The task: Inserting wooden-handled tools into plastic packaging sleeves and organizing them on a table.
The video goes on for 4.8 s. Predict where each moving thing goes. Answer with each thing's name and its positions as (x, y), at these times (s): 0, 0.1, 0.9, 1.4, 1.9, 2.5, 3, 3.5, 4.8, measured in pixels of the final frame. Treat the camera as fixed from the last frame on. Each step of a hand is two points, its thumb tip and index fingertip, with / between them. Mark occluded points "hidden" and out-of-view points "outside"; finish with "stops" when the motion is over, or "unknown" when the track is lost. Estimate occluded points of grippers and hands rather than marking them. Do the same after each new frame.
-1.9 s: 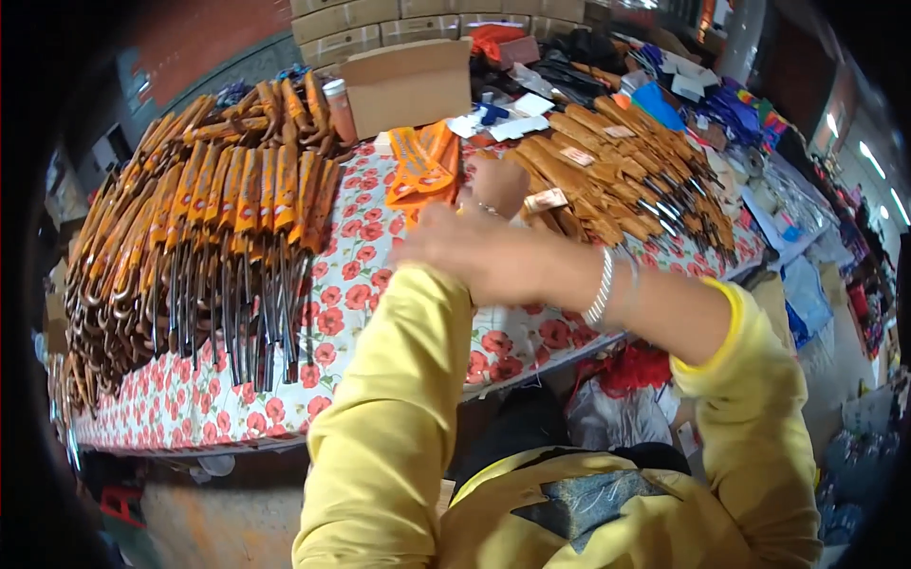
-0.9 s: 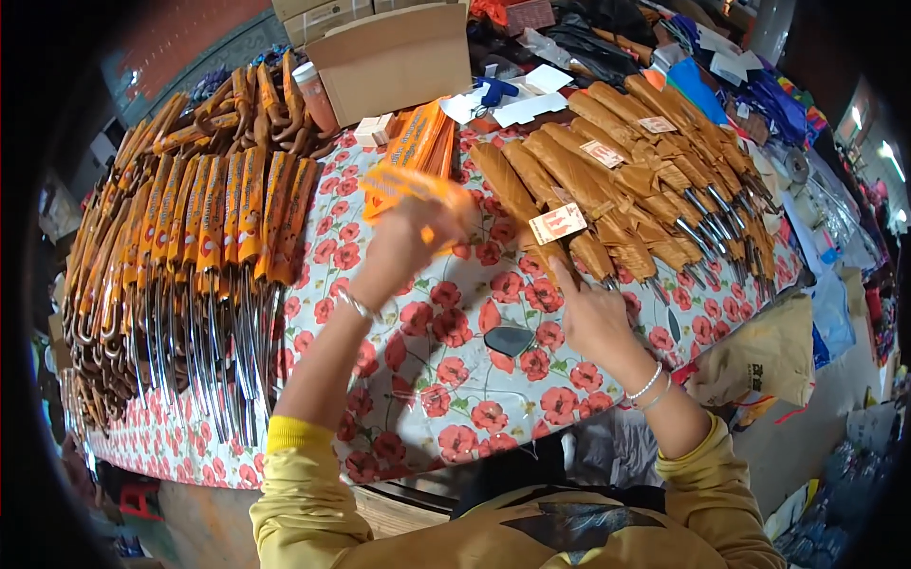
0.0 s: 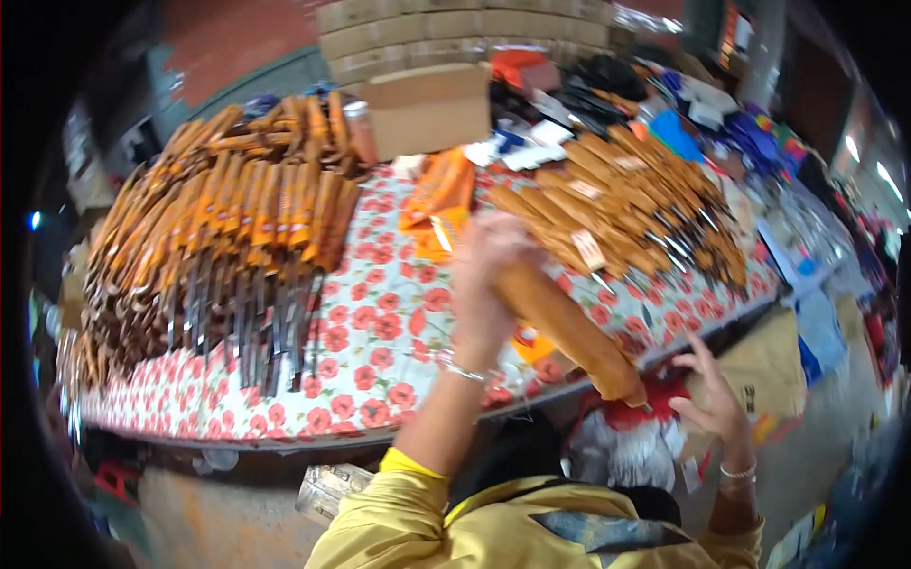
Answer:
brown folded umbrella: (562, 321) (621, 330) (648, 314) (598, 377) (573, 381) (598, 393) (596, 375) (588, 368) (577, 342)
orange printed plastic sleeve: (484, 284) (484, 284) (484, 284) (509, 288) (515, 285) (521, 287) (524, 293) (526, 291) (513, 285)
left hand: (500, 241)/(508, 212) (643, 293)/(640, 282) (653, 247)/(660, 239) (547, 360)/(545, 340) (546, 347)/(541, 344) (538, 341)/(532, 340) (533, 341)/(541, 332) (542, 321)/(534, 326) (555, 314)/(535, 299)
right hand: (684, 396)/(686, 357) (665, 378)/(674, 330) (610, 322)/(608, 291) (597, 396)/(604, 382) (575, 400)/(575, 371) (568, 399)/(563, 361) (569, 381)/(574, 350) (563, 377)/(577, 350) (571, 361)/(586, 328)

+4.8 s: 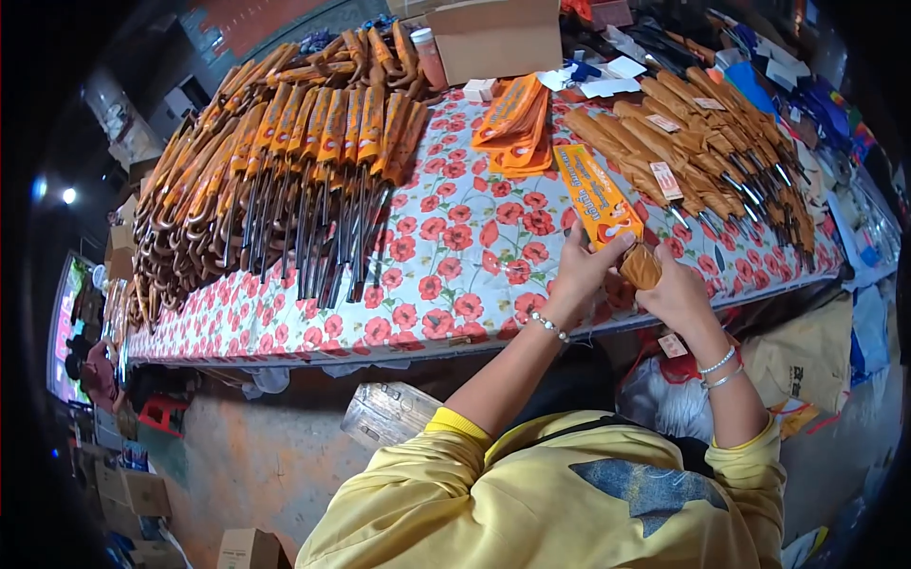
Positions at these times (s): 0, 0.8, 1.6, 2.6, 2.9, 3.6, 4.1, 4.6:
brown folded umbrella: (648, 277) (676, 319) (676, 275) (620, 240) (600, 258) (612, 273) (600, 271) (596, 272)
orange printed plastic sleeve: (595, 196) (621, 214) (633, 201) (525, 179) (523, 166) (544, 206) (526, 203) (525, 200)
left hand: (633, 237)/(612, 222) (633, 237)/(658, 241) (634, 258)/(637, 252) (546, 181)/(562, 176) (596, 221)/(620, 220) (580, 215)/(591, 219) (566, 215)/(575, 217) (554, 196)/(572, 205)
right hand: (643, 293)/(660, 260) (638, 292)/(638, 298) (640, 269)/(652, 226) (649, 286)/(669, 215) (658, 342)/(637, 350) (620, 326)/(616, 292) (636, 311)/(632, 284) (619, 310)/(627, 287)

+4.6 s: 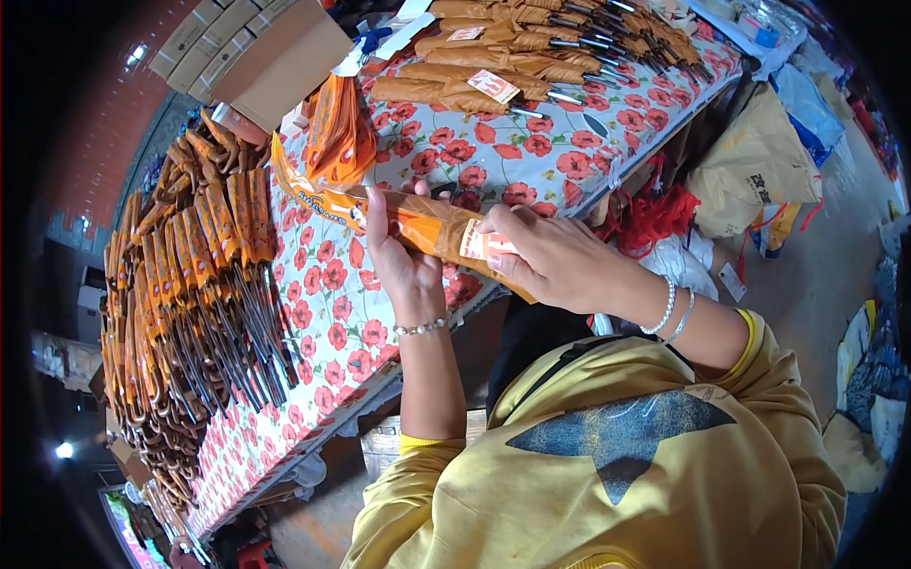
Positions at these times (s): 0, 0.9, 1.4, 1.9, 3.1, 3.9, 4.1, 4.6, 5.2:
brown folded umbrella: (453, 235) (428, 182) (412, 235) (398, 221) (275, 154) (261, 204) (264, 199) (136, 264) (145, 315)
orange printed plastic sleeve: (356, 211) (414, 179) (371, 231) (388, 219) (275, 154) (261, 204) (264, 199) (136, 264) (145, 315)
left hand: (370, 192)/(394, 186) (503, 227)/(511, 214) (334, 197)/(356, 191) (373, 186)/(376, 189) (404, 196)/(405, 187) (293, 272)/(296, 278) (296, 276)/(294, 274) (186, 330)/(185, 327) (171, 339)/(176, 344)
right hand: (496, 258)/(495, 227) (517, 264)/(529, 281) (554, 262)/(538, 215) (518, 256)/(494, 200) (481, 265)/(480, 264) (506, 243)/(482, 225) (513, 241)/(492, 224) (488, 296)/(456, 268) (502, 300)/(464, 275)

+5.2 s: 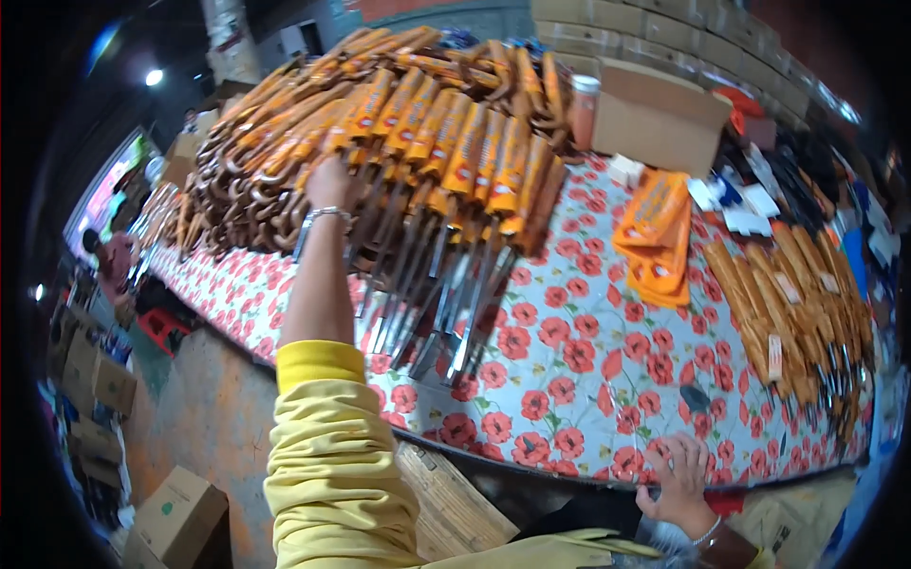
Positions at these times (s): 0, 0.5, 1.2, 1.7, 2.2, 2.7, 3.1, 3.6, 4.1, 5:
brown folded umbrella: (737, 310) (737, 310) (737, 310) (737, 310) (737, 310) (737, 310) (733, 303) (775, 364) (797, 395) (798, 465)
orange printed plastic sleeve: (651, 211) (651, 211) (651, 211) (651, 211) (657, 211) (648, 202) (655, 207) (715, 336) (782, 451) (782, 451)
left hand: (342, 168)/(338, 175) (530, 183)/(542, 134) unknown
right hand: (645, 487)/(650, 453) (647, 469)/(647, 429) (800, 227)/(798, 217) (600, 454)/(559, 417) outside (760, 393)/(782, 364) (749, 385)/(769, 355) (781, 433)/(791, 408) (791, 509)/(837, 458) (767, 456)/(774, 437)

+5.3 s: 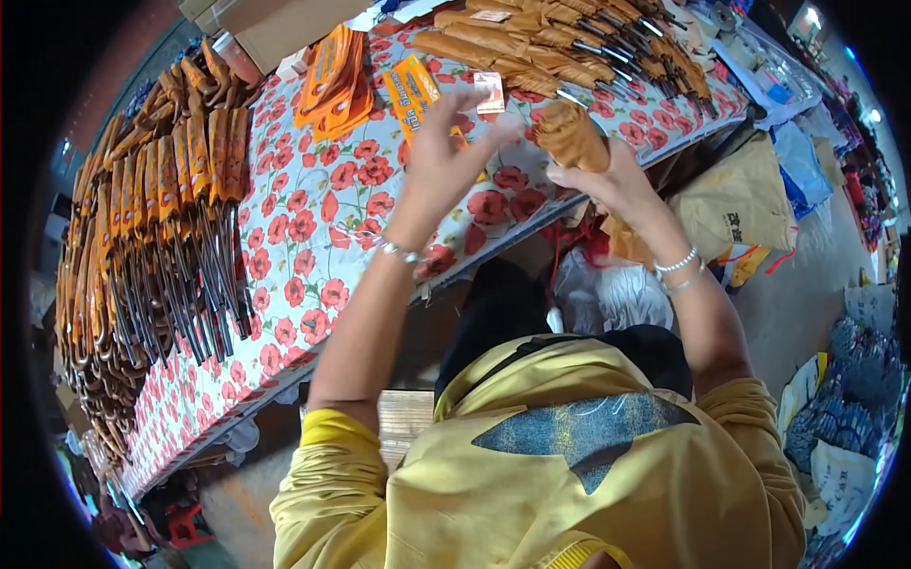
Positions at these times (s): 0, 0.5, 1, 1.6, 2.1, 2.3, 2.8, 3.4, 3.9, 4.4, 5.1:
brown folded umbrella: (591, 168) (550, 236) (561, 230) (579, 232) (587, 236) (582, 230) (556, 209) (549, 198) (552, 174) (534, 209) (438, 195)
orange printed plastic sleeve: (414, 102) (435, 125) (431, 130) (439, 129) (459, 124) (453, 120) (456, 125) (446, 138) (432, 147) (377, 142) (299, 148)
left hand: (494, 124)/(486, 99) (473, 198)/(467, 186) (479, 195)/(479, 187) (473, 197)/(482, 182) (487, 166)/(479, 162) (478, 165)/(458, 155) (461, 161)/(466, 149) (492, 177)/(490, 154) (511, 180)/(495, 154) (457, 133)/(450, 114) (361, 130)/(373, 131)
right hand: (554, 184)/(556, 160) (521, 250)/(512, 200) (524, 244)/(506, 192) (530, 234)/(536, 189) (537, 231)/(545, 191) (536, 229)/(545, 188) (517, 214)/(532, 180) (505, 210)/(518, 205) (505, 185)/(510, 133) (476, 224)/(456, 132) (552, 238)/(547, 205)

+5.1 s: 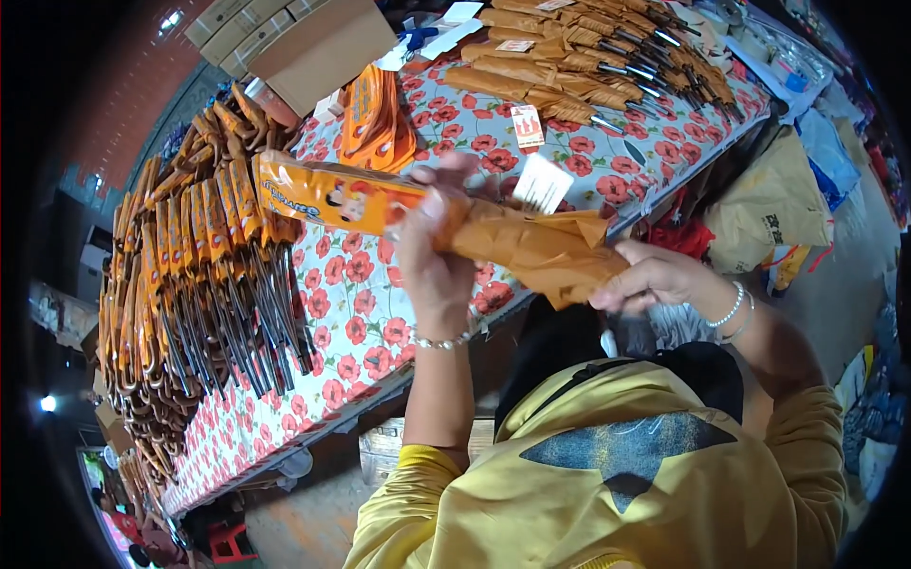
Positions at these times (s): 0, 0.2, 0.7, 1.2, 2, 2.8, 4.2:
brown folded umbrella: (491, 235) (490, 222) (529, 249) (501, 240) (503, 250) (489, 231) (409, 220)
orange printed plastic sleeve: (356, 199) (324, 218) (352, 196) (350, 207) (362, 223) (351, 157) (398, 218)
left hand: (416, 182)/(426, 181) (361, 184)/(371, 184) (420, 183)/(432, 186) (406, 192)/(418, 193) (407, 207)/(418, 203) (440, 167)/(444, 161) (380, 190)/(385, 186)
right hand: (600, 268)/(594, 236) (591, 263)/(594, 224) (534, 181)/(510, 194) (508, 245)/(489, 213) (513, 275)/(493, 228) (492, 222)/(494, 166) (525, 231)/(496, 190)

